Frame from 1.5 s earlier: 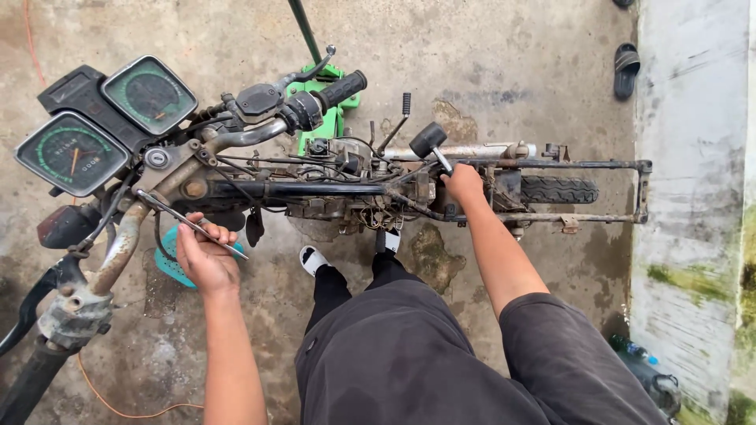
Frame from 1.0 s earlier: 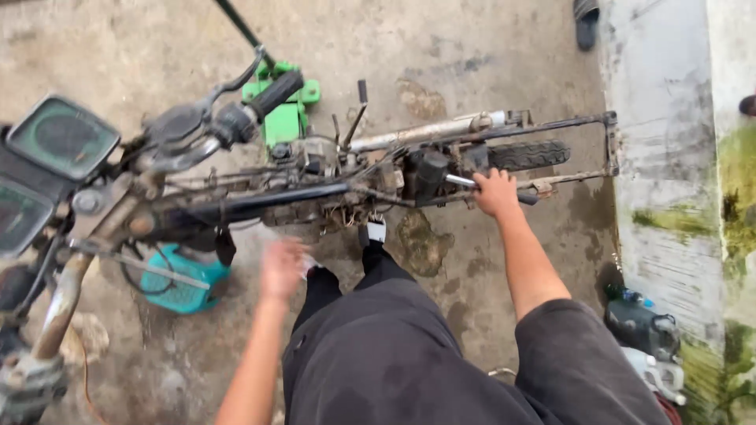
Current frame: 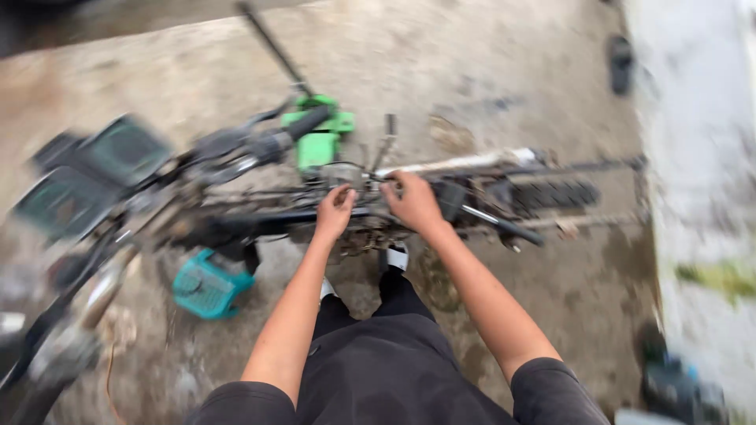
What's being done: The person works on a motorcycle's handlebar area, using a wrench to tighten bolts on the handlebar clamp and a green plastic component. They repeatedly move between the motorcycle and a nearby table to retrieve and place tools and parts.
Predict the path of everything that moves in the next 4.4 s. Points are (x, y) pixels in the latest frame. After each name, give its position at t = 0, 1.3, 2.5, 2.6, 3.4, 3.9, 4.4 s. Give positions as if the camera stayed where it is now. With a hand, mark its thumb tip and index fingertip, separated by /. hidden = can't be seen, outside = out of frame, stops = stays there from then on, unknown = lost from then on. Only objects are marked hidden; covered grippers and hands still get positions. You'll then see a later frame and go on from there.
silver socket wrench: hidden (185, 230) (199, 209) (197, 212) (193, 195) (189, 187) (184, 237)
left hand: (354, 190)/(350, 185) (116, 232)/(136, 219) (128, 229)/(127, 222) (131, 231)/(130, 223) (131, 229)/(126, 224) (119, 223)/(121, 221) (135, 215)/(141, 214)
right hand: (385, 186)/(385, 178) (190, 235)/(217, 235) (223, 216)/(231, 224) (220, 202)/(215, 217) (217, 174)/(214, 183) (219, 165)/(217, 173) (209, 259)/(207, 253)

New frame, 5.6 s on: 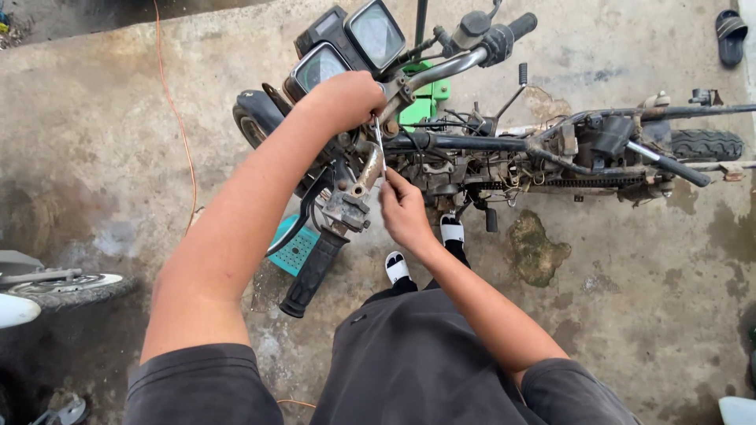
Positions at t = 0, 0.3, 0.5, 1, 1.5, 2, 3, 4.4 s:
silver socket wrench: (380, 151) (396, 147) (404, 140) (403, 120) (412, 97) (389, 146) (397, 143) (382, 153)
left hand: (360, 110)/(363, 118) (363, 118)/(362, 117) (357, 112)/(359, 118) (374, 122)/(368, 118) (381, 101)/(380, 98) (369, 121)/(371, 118) (355, 112)/(356, 119) (370, 121)/(368, 118)
right hand: (382, 183)/(369, 182) (409, 172)/(401, 155) (418, 161)/(407, 143) (407, 126)/(429, 128) (422, 97)/(444, 116) (399, 162)/(393, 179) (402, 162)/(413, 166) (385, 166)/(373, 184)

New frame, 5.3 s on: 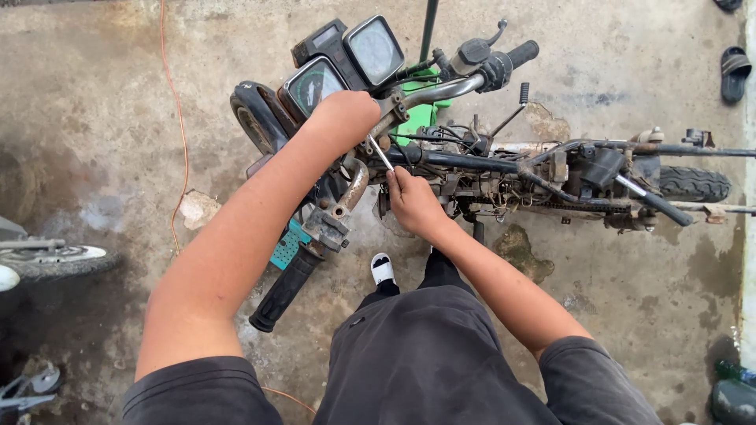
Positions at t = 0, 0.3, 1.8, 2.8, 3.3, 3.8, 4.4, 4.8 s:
silver socket wrench: (385, 162) (396, 129) (388, 155) (398, 123) (382, 161) (371, 163) (389, 157) (395, 120)
left hand: (361, 123)/(356, 126) (363, 142)/(356, 130) (362, 132)/(360, 129) (362, 134)/(362, 129) (363, 129)/(362, 128) (361, 128)/(360, 124) (356, 121)/(352, 123) (354, 122)/(346, 129)
right hand: (394, 169)/(394, 190) (408, 133)/(411, 124) (395, 171)/(393, 182) (405, 123)/(410, 122) (389, 186)/(377, 177) (372, 187)/(357, 180) (398, 180)/(390, 168) (412, 115)/(401, 111)

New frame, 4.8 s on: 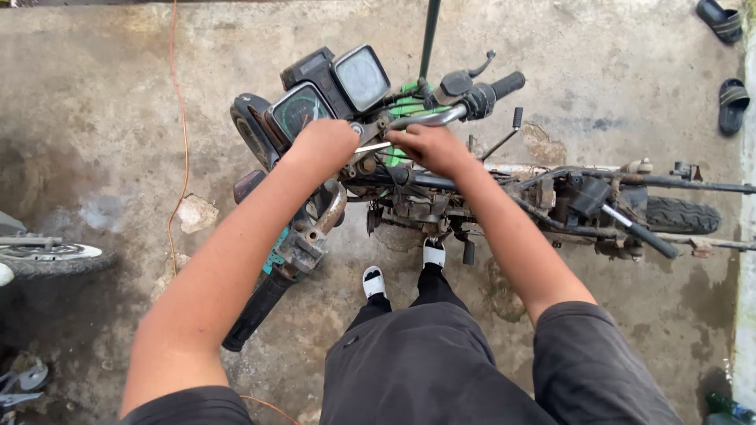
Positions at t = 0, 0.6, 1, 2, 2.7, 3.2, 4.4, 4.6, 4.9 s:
silver socket wrench: (380, 146) (402, 156) (395, 155) (400, 152) (418, 136) (421, 146) (493, 116) (508, 101) (495, 101)
left hand: (342, 147)/(333, 153) (388, 130)/(387, 121) (388, 127)/(383, 119) (377, 119)/(377, 122) (388, 132)/(385, 125) (391, 134)/(390, 133) (362, 244)/(345, 222) (313, 302)/(283, 253) (261, 256)/(278, 263)
right hand: (397, 143)/(386, 139) (404, 179)/(401, 173) (394, 176)/(387, 176) (402, 176)/(395, 165) (427, 150)/(425, 145) (429, 159)/(421, 153) (468, 120)/(479, 110) (477, 114)/(495, 82) (473, 105)/(481, 80)

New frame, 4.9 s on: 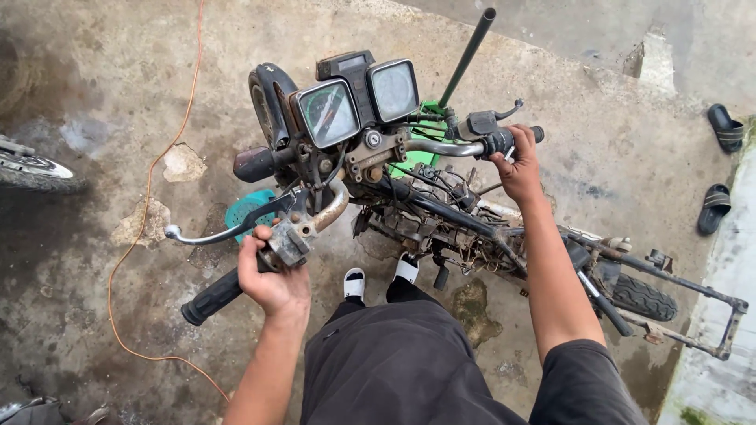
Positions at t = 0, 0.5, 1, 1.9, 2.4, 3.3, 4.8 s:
silver socket wrench: (510, 152) (506, 166) (509, 150) (511, 179) (507, 158) (507, 225) hidden
left hand: (247, 239)/(262, 250) (251, 250)/(264, 267) (236, 227)/(253, 242) (322, 259)/(313, 243) (447, 188)/(446, 186) (470, 182)/(476, 185) (502, 279)/(489, 275)
right hand: (489, 150)/(503, 129) (492, 164)/(502, 141) (488, 142)/(501, 124) (476, 184)/(514, 158) (488, 161)/(498, 151) (516, 192)/(517, 183) (577, 225)/(573, 220)

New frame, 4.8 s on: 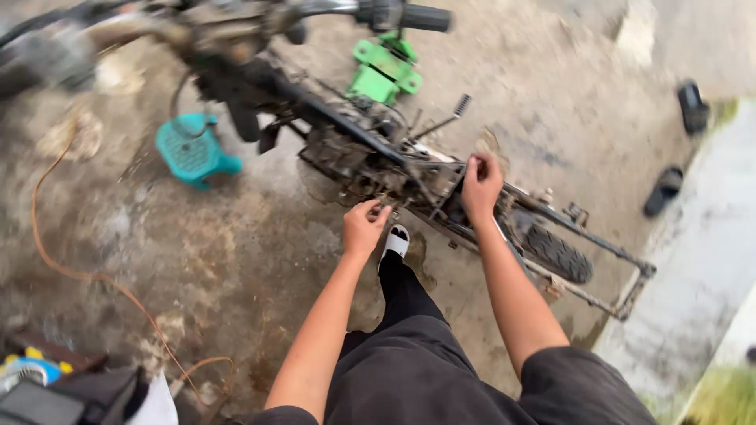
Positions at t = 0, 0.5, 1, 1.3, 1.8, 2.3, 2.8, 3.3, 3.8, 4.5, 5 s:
left hand: (389, 208)/(379, 203) outside outside outside outside outside outside outside outside outside outside
right hand: (474, 159)/(472, 153) (43, 424)/(39, 415) outside outside outside outside outside outside outside outside outside

